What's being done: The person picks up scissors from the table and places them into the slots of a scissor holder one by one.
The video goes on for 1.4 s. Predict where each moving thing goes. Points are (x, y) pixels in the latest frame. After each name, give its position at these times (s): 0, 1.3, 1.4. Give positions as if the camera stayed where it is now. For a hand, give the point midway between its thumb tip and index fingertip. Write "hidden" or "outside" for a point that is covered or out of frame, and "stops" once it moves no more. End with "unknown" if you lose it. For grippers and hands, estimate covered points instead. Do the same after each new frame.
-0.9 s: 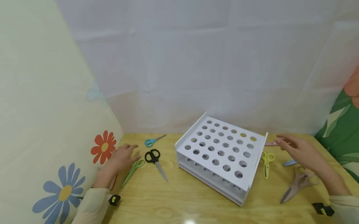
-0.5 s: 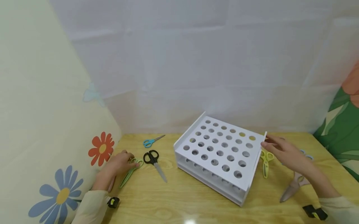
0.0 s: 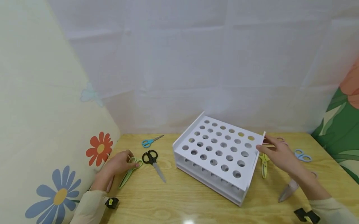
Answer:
light green scissors: (130, 170) (138, 157) (141, 154)
left hand: (130, 162) (138, 151) (140, 149)
right hand: (254, 139) (245, 126) (244, 126)

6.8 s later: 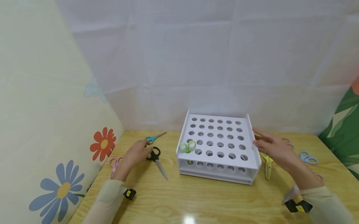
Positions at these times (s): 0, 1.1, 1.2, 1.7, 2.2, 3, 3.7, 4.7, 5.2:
black-handled scissors: (156, 160) (156, 160) (156, 160) (150, 158) (151, 160) (151, 168) (154, 163) (179, 154) (192, 142)
left hand: (145, 146) (141, 150) (141, 149) (138, 144) (141, 138) (143, 129) (142, 125) (163, 121) (176, 113)

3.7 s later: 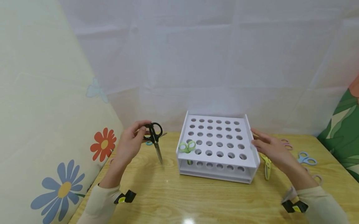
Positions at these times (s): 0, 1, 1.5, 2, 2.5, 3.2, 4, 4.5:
black-handled scissors: (155, 141) (180, 138) (193, 130) (201, 134) (205, 141) (207, 144) stops
left hand: (142, 125) (163, 120) (176, 113) (187, 117) (195, 128) (198, 136) (202, 139) (202, 139)

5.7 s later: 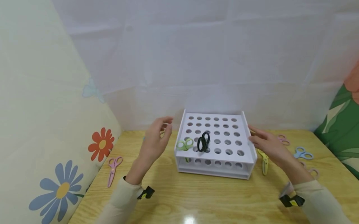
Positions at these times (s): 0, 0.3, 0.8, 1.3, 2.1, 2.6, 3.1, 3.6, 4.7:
small turquoise-handled scissors: (153, 138) (153, 138) (153, 138) (153, 137) (152, 142) (154, 140) (157, 136) (158, 135) (160, 133)
left hand: (166, 122) (157, 121) (149, 128) (146, 139) (144, 149) (147, 145) (151, 136) (150, 132) (152, 126)

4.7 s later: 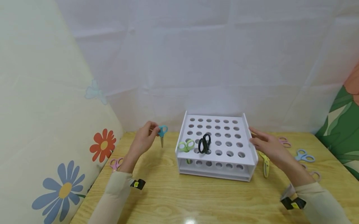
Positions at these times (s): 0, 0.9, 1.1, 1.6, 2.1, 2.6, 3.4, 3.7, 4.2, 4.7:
small turquoise-handled scissors: (162, 134) (165, 129) (166, 126) (173, 126) (181, 131) (185, 135) (189, 136) stops
left hand: (153, 128) (152, 120) (150, 119) (157, 121) (166, 127) (174, 133) (175, 134) (173, 132) (166, 131) (148, 142)

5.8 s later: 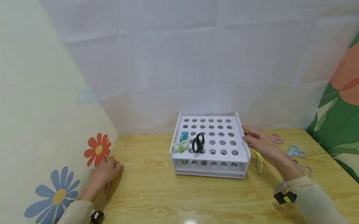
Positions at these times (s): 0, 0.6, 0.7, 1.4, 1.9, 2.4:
pink craft scissors: (108, 184) (111, 177) (112, 176) (130, 162) (137, 158) (141, 154)
left hand: (110, 162) (113, 163) (114, 162) (127, 154) (132, 152) (136, 150)

